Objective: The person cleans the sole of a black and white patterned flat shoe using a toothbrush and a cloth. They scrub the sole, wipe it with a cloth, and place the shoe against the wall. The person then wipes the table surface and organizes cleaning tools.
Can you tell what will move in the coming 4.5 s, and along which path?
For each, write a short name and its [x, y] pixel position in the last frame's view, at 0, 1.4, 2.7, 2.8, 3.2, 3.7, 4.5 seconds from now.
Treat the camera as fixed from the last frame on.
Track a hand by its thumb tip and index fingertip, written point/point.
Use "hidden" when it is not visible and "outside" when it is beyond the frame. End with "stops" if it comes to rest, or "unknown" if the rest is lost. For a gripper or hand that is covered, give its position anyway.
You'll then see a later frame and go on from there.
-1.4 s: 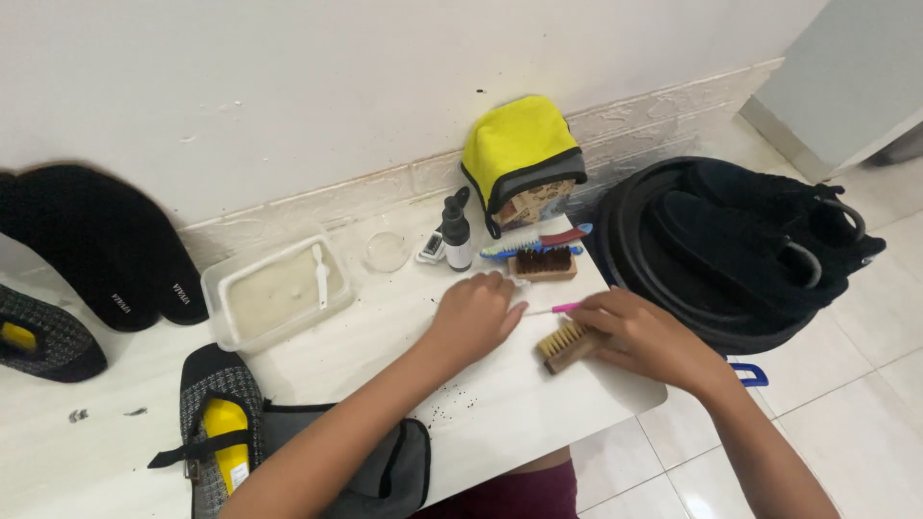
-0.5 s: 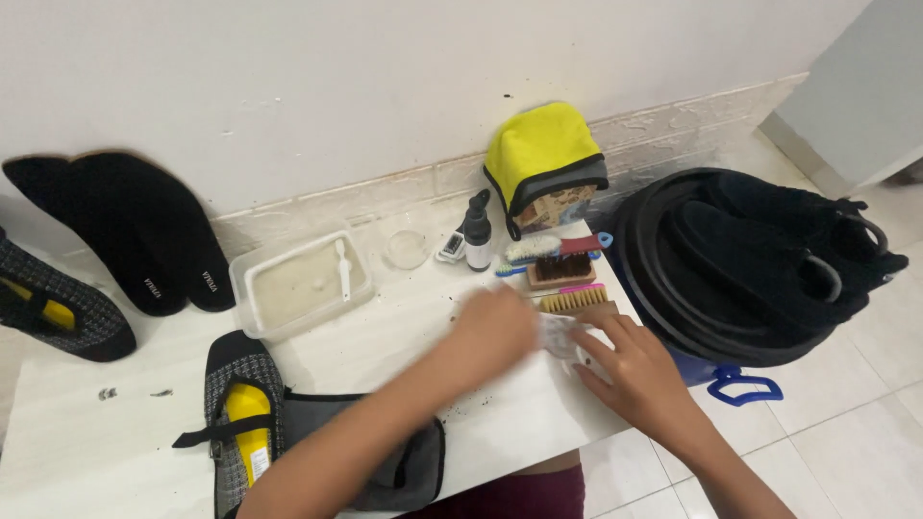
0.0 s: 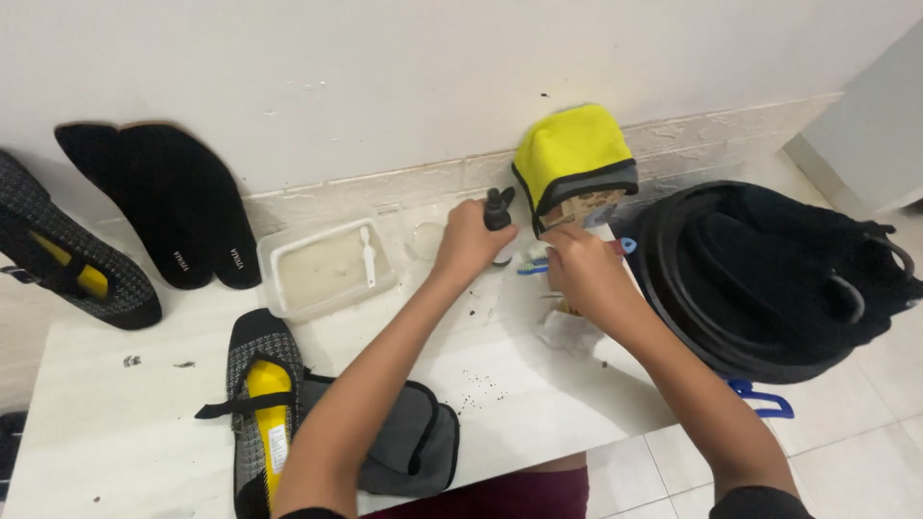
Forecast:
patterned flat shoe with yellow lining: [265, 414] [265, 414] outside outside outside outside [41, 513]
grey microfiber cloth: [404, 437] [404, 437] [404, 437] [404, 437] [404, 437] [387, 398] [358, 368]
small spray bottle: [498, 226] [328, 271] outside outside outside outside outside
white brush with black handle: hidden [324, 200] outside outside outside outside outside
small clear round cup: [425, 241] [425, 241] [335, 317] [317, 330] [133, 473] [160, 463] [160, 463]
left hand: [513, 230]/[495, 226] [356, 279]/[349, 259] outside outside outside outside outside
right hand: [548, 252]/[541, 242] [430, 234]/[419, 181] [287, 355]/[271, 266] [269, 372]/[254, 282] outside/[105, 426] [340, 437]/[304, 396] [306, 397]/[273, 367]

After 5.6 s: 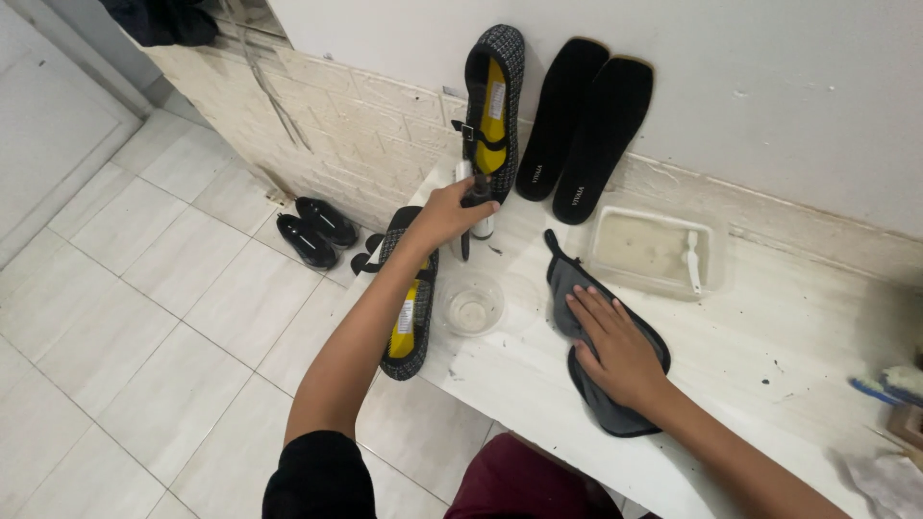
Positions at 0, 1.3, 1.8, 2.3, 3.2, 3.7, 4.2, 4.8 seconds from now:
grey microfiber cloth: [606, 343] [627, 373] [635, 381] [619, 333] [753, 320] [803, 321] [777, 329] [737, 365]
white brush with black handle: [464, 202] [470, 236] stops
clear rectangular plastic tub: [655, 251] [655, 251] [651, 255] [691, 235] [703, 230] [697, 234] [681, 240] [664, 246]
left hand: [502, 200]/[488, 173] [624, 241]/[587, 250] [587, 228]/[585, 214] [615, 217]/[611, 200] [616, 224]/[616, 209] [621, 227]/[617, 216] [616, 227]/[612, 219] [603, 227]/[599, 219]
right hand: [576, 341]/[567, 301] [578, 343]/[570, 304] [580, 352]/[561, 313] [578, 287]/[578, 254] [748, 276]/[799, 266] [811, 273]/[873, 290] [798, 283]/[847, 309] [757, 319]/[802, 334]

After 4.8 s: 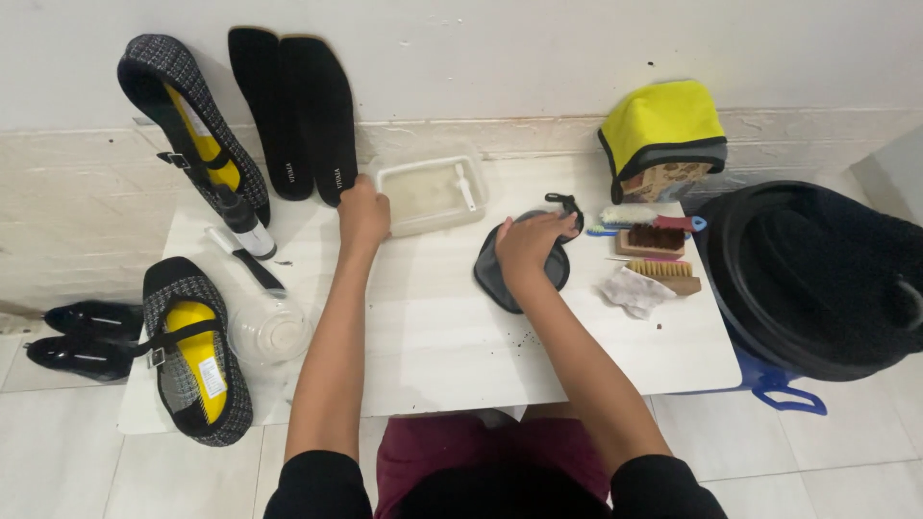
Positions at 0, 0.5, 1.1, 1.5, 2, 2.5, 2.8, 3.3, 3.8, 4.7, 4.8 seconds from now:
grey microfiber cloth: [519, 262] [523, 252] [518, 303] [519, 314] [523, 277] [544, 324] [543, 298] [534, 258] [549, 362] [448, 341] [478, 333]
left hand: [374, 199]/[369, 192] [372, 194]/[362, 182] [374, 194]/[360, 177] [363, 190]/[362, 178] [385, 185]/[354, 171] [449, 276]/[428, 263] [498, 301]/[477, 284] [487, 337]/[477, 314] [460, 358]/[451, 339] [416, 405]/[411, 385] [419, 403]/[414, 383]
right hand: [520, 220]/[553, 216] [519, 214]/[557, 209] [499, 264]/[541, 243] [494, 278]/[535, 251] [505, 244]/[545, 221] [523, 292]/[565, 264] [518, 269]/[557, 236] [503, 237]/[524, 199] [505, 355]/[511, 303] [402, 340]/[380, 301] [444, 329]/[430, 281]

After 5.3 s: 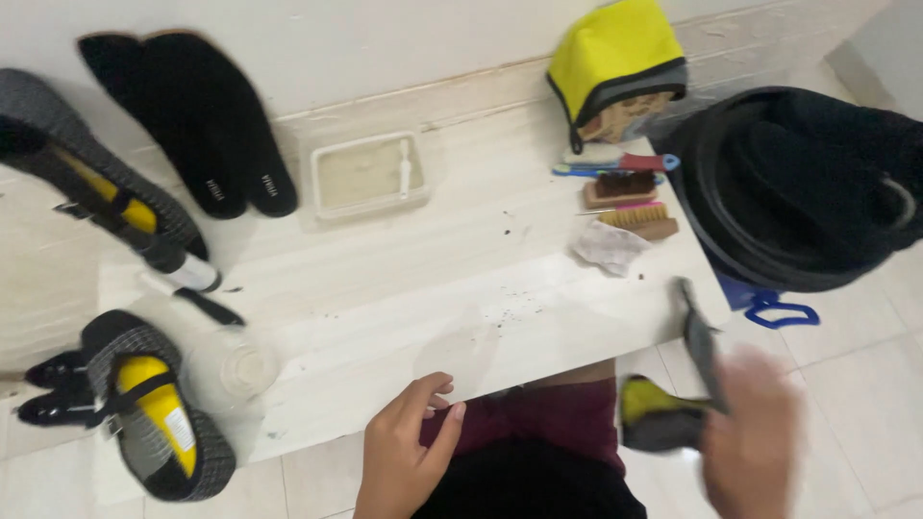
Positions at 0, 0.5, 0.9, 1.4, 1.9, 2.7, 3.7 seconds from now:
grey microfiber cloth: [681, 396] [701, 416] [720, 413] [753, 409] [798, 460] [494, 354] [492, 340]
crumpled white wipe: [609, 247] [609, 247] [609, 247] [609, 247] [609, 247] [613, 250] [613, 154]
left hand: [457, 407]/[452, 381] [716, 431]/[701, 388] [746, 400]/[754, 382] [766, 416]/[777, 418] [747, 484]/[760, 478] [404, 332]/[405, 316] [330, 388]/[318, 382]
right hand: [709, 413]/[710, 366] [770, 435]/[744, 405] [824, 445]/[797, 392] [876, 451]/[835, 420] [871, 450]/[861, 461] [612, 250]/[618, 217] [576, 195]/[569, 173]

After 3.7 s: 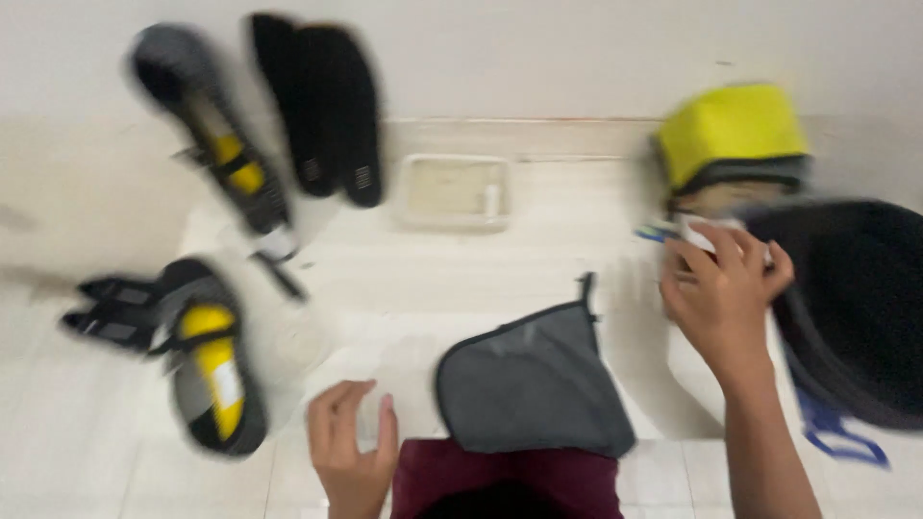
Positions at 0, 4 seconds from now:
patterned flat shoe with yellow lining: [211, 356] [17, 439]
crumpled white wipe: [710, 234] [684, 234]
left hand: [382, 393]/[373, 383] [141, 507]/outside
right hand: [666, 265]/[666, 242] [696, 292]/[684, 293]

